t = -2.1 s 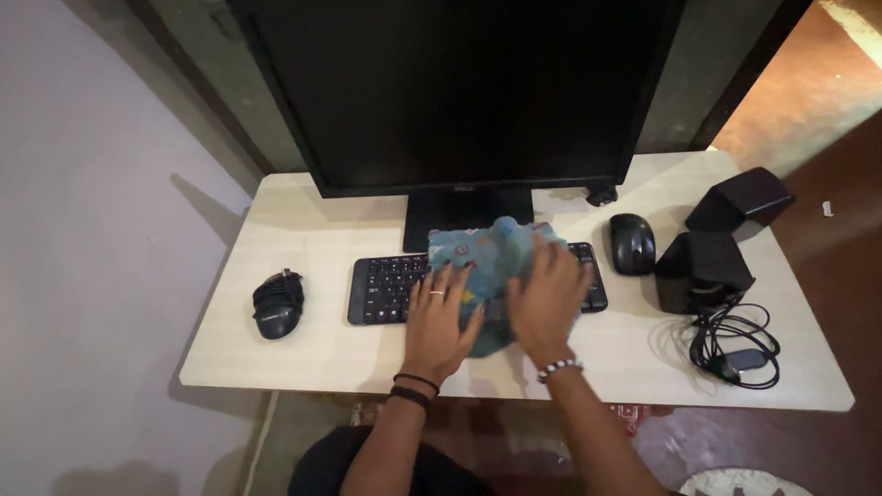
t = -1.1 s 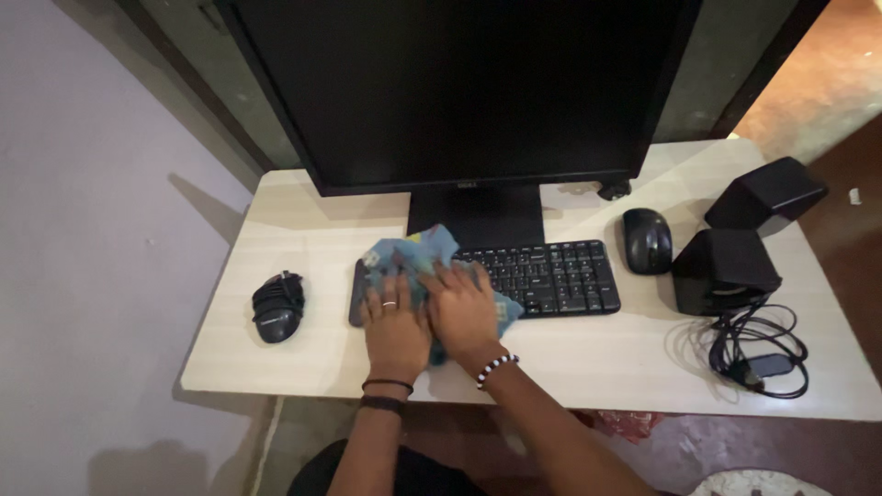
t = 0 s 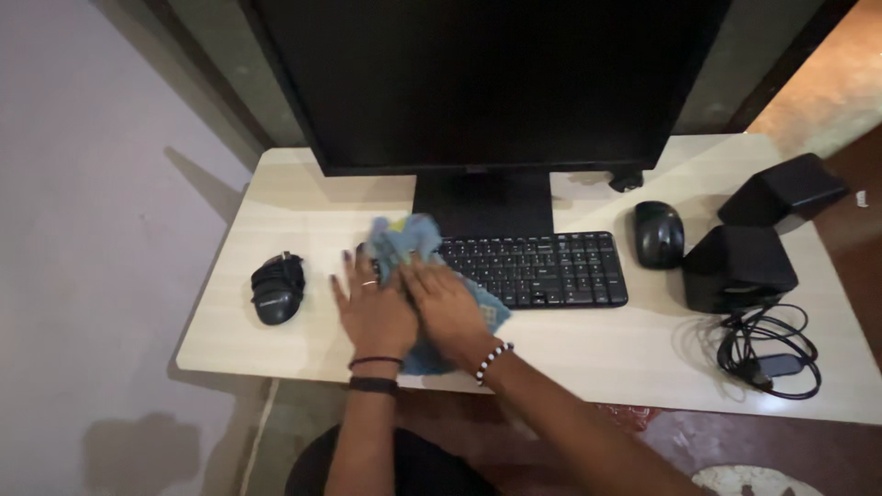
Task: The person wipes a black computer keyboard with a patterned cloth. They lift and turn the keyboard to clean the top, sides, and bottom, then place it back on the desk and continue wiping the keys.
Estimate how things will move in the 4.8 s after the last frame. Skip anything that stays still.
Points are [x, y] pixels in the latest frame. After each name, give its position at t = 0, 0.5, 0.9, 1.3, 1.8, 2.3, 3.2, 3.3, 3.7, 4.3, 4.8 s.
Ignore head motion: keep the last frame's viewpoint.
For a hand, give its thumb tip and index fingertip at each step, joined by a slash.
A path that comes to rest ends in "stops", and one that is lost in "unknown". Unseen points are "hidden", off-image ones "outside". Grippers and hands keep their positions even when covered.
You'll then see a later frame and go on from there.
black computer keyboard: [492, 273] [492, 273] [492, 273] [483, 279] [487, 272] [489, 263] [490, 258] [492, 257] [509, 252] [519, 253] [488, 289]
blue patterned cloth: [425, 287] [435, 280] [541, 278] [482, 291] [558, 273] [585, 221] [577, 199] [582, 202] [429, 250] [583, 198] [522, 237]
left hand: [400, 291]/[395, 263] [425, 297]/[411, 262] [505, 311]/[510, 265] [436, 334]/[415, 254] [410, 307]/[396, 257] [427, 287]/[387, 281] [419, 285]/[388, 277] [421, 285]/[389, 280] [409, 287]/[395, 267] [442, 283]/[409, 279] [371, 272]/[369, 289]
right hand: [426, 303]/[410, 263] [430, 298]/[421, 271] [539, 288]/[541, 249] [499, 292]/[478, 265] [561, 269]/[564, 233] [604, 215]/[600, 204] [596, 212]/[588, 192] [601, 218]/[596, 196] [399, 284]/[401, 252] [578, 199]/[596, 187] [519, 246]/[537, 226]

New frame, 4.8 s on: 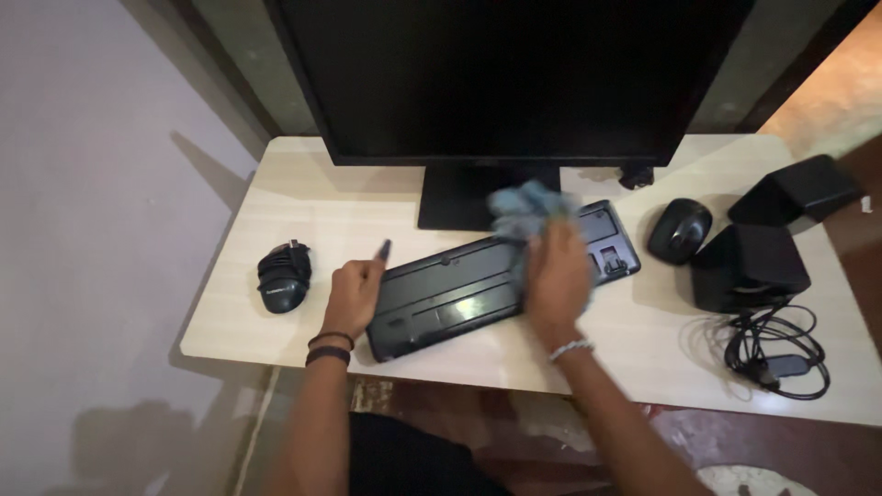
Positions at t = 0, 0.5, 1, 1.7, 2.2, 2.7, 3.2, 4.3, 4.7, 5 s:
blue patterned cloth: [537, 227] [440, 271] [565, 219] [498, 271] [456, 287] [384, 277] [383, 294] [364, 298] [537, 236] [560, 230]
left hand: [384, 259]/[380, 275] [374, 242]/[380, 272] [380, 255]/[375, 263] [381, 265]/[376, 263] [377, 267]/[378, 269] [367, 269]/[378, 266] [366, 258]/[372, 271] [335, 249]/[369, 269] [368, 258]/[378, 268] [397, 250]/[390, 276]
right hand: [534, 236]/[554, 217] [441, 292]/[442, 270] [561, 239]/[570, 216] [500, 282]/[510, 273] [452, 313]/[460, 293] [394, 294]/[366, 268] [408, 314]/[374, 288] [376, 323]/[350, 297] [563, 254]/[553, 234] [574, 263]/[561, 236]

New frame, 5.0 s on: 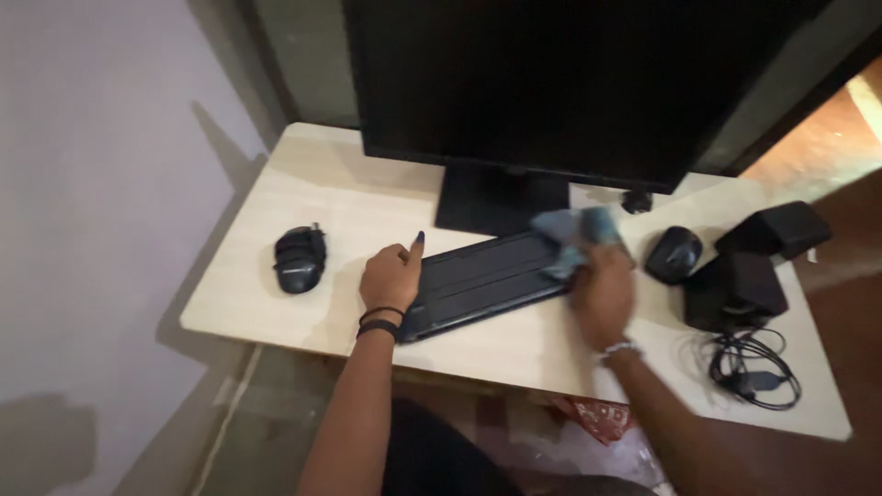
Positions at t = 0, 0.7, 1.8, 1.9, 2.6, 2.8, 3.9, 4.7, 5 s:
black computer keyboard: [507, 277] [489, 265] [504, 261] [506, 263] [489, 255] [497, 231] [453, 213] [484, 186] [431, 172]
blue patterned cloth: [579, 238] [549, 240] [587, 211] [605, 214] [598, 204] [616, 157] [482, 148] [501, 218] [500, 163]
left hand: [422, 243]/[410, 268] [390, 230]/[384, 251] [408, 226]/[395, 238] [409, 229]/[397, 239] [361, 233]/[361, 245] [360, 230]/[364, 240] [453, 245]/[405, 202] [460, 179]/[449, 156] [401, 169]/[406, 158]
right hand: [589, 269]/[580, 243] [556, 260]/[561, 250] [599, 228]/[604, 200] [617, 231]/[621, 207] [599, 209]/[617, 181] [616, 167]/[649, 96] [471, 183]/[483, 145] [498, 224]/[497, 191] [494, 192]/[501, 132]

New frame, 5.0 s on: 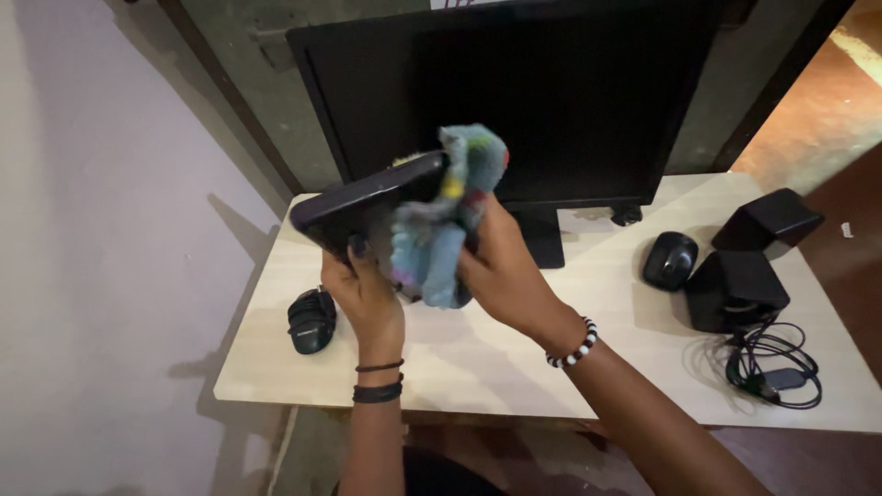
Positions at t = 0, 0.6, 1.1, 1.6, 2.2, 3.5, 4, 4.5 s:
black computer keyboard: [389, 234] [369, 262] [381, 270] [433, 275] [480, 276] stops
blue patterned cloth: [449, 216] [454, 277] [432, 263] [435, 258] [513, 246] [553, 247] [424, 297] [483, 256]
left hand: [358, 239]/[368, 225] [315, 277]/[316, 255] [296, 291]/[312, 256] [337, 294]/[365, 261] [361, 278]/[371, 270] [389, 281]/[389, 290] [362, 280]/[383, 285] [381, 277]/[387, 291]
right hand: [447, 243]/[445, 190] [464, 292]/[457, 264] [444, 284]/[445, 236] [455, 280]/[455, 239] [537, 264]/[523, 226] [554, 258]/[556, 239] [415, 337]/[410, 291] [486, 285]/[487, 252]

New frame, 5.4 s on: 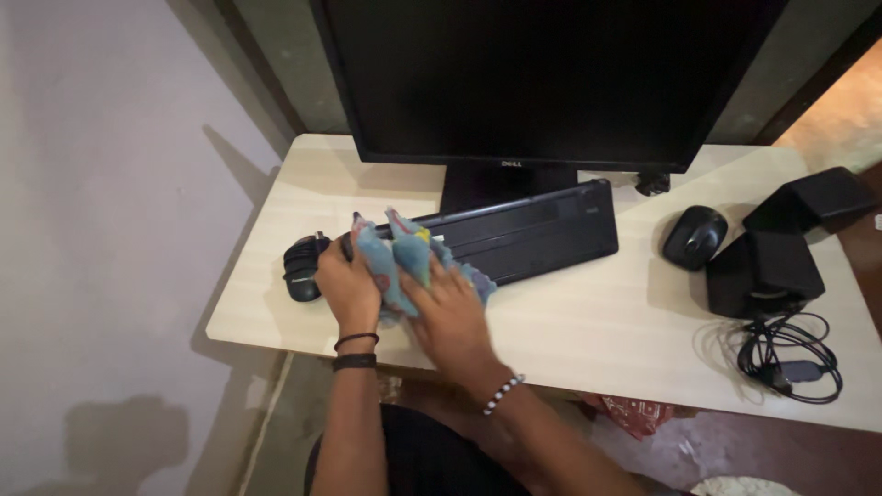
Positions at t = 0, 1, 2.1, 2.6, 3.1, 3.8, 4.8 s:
black computer keyboard: [485, 245] [493, 241] [522, 241] [512, 249] [534, 250] [512, 267] [495, 272]
blue patterned cloth: [412, 265] [414, 267] [430, 237] [618, 197] [440, 247] [578, 256] [575, 247]
left hand: [356, 228]/[360, 245] [365, 223]/[382, 246] [379, 230]/[388, 234] [380, 224]/[387, 244] [387, 235]/[390, 247] [371, 236]/[380, 264] [334, 243]/[366, 261]
right hand: [401, 316]/[394, 267] [407, 319]/[405, 275] [424, 284]/[420, 235] [627, 214]/[645, 182] [442, 279]/[447, 230] [542, 263]/[539, 225] [563, 277]/[549, 235]

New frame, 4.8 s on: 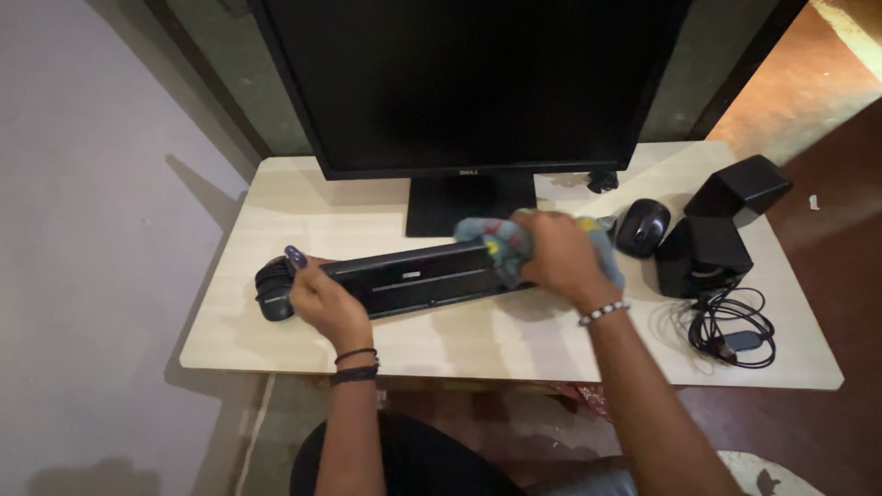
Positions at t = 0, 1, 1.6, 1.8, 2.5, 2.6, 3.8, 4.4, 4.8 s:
black computer keyboard: [458, 274] [479, 271] [480, 274] [482, 272] [484, 274] [484, 272] [484, 279] [477, 280] [494, 273]
blue patterned cloth: [531, 245] [471, 292] [474, 285] [552, 270] [375, 291] [393, 293] [577, 284] [485, 287] [415, 290]
left hand: [301, 258]/[335, 274] [350, 274]/[356, 260] [360, 262]/[356, 241] [361, 261]/[355, 240] [345, 262]/[351, 244] [345, 265]/[350, 249] [369, 265]/[361, 268] [376, 260]/[354, 270] [358, 261]/[357, 262]
right hand: [522, 273]/[507, 235] [451, 312]/[439, 284] [501, 271]/[492, 237] [579, 246]/[583, 217] [372, 294]/[349, 256] [404, 283]/[378, 258] [598, 255]/[598, 229] [488, 284]/[481, 247] [420, 303]/[395, 277]

